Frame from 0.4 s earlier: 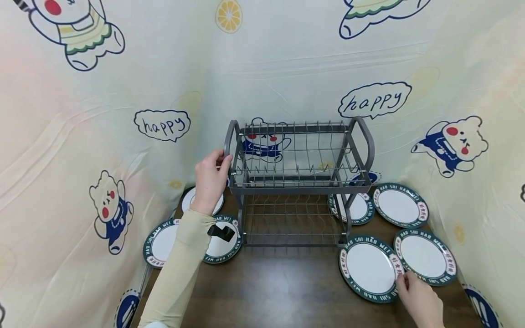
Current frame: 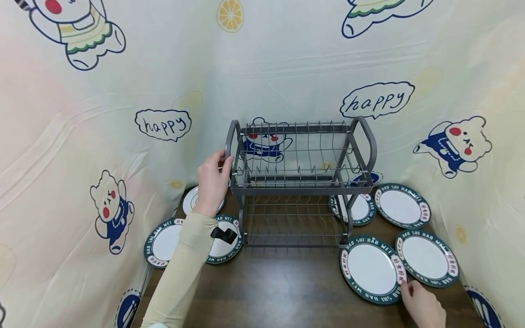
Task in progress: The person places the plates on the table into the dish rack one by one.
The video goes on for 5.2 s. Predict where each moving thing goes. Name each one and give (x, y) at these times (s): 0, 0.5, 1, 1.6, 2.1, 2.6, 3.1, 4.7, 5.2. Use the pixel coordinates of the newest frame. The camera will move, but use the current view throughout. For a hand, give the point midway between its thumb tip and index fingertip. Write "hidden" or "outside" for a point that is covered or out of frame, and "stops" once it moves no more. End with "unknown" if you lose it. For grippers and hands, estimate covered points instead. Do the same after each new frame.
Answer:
white plate with green lettered rim: (372, 269) (372, 269) (373, 270) (377, 271) (386, 272) (402, 265) (413, 250) hidden hidden
right hand: (400, 291) (395, 295) (394, 293) (400, 296) (411, 298) (428, 289) (444, 277) unknown

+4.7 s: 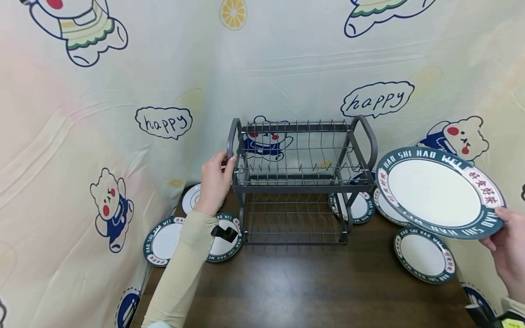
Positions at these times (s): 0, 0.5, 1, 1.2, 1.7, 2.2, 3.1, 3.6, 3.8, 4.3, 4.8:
white plate with green lettered rim: hidden hidden (412, 150) (410, 144) (408, 129) (398, 120) (381, 123) (370, 126) (367, 128) stops

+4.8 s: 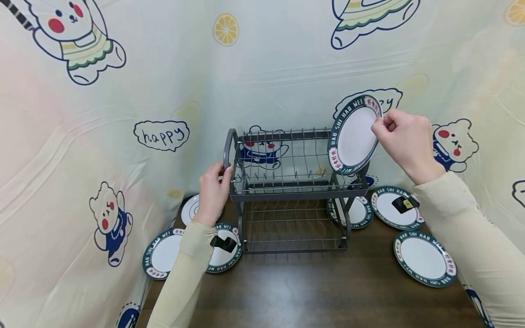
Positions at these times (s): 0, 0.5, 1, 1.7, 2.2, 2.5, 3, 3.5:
right hand: (376, 125) (377, 126) (389, 130) (408, 180) (414, 203) (419, 216) (427, 233) (431, 244)

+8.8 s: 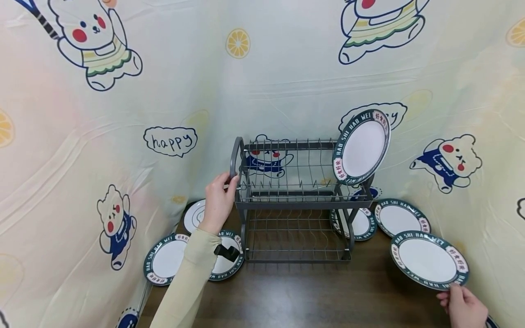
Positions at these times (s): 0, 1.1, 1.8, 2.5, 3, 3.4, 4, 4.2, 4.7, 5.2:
white plate with green lettered rim: (429, 261) (422, 245) (423, 240) (429, 237) (424, 217) (419, 198) (411, 173) (407, 161) (389, 146) (367, 137)
right hand: (443, 290) (446, 271) (456, 269) (473, 258) unknown

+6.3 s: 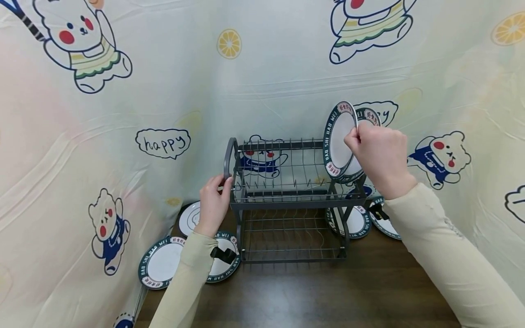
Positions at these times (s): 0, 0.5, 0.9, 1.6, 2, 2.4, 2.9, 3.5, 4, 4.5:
white plate with green lettered rim: (340, 140) (334, 149) (333, 152) (332, 150) (333, 151) stops
right hand: (354, 138) (347, 145) (345, 146) (339, 145) (342, 146) (347, 145) (351, 141) (377, 151) (404, 181) (406, 202)

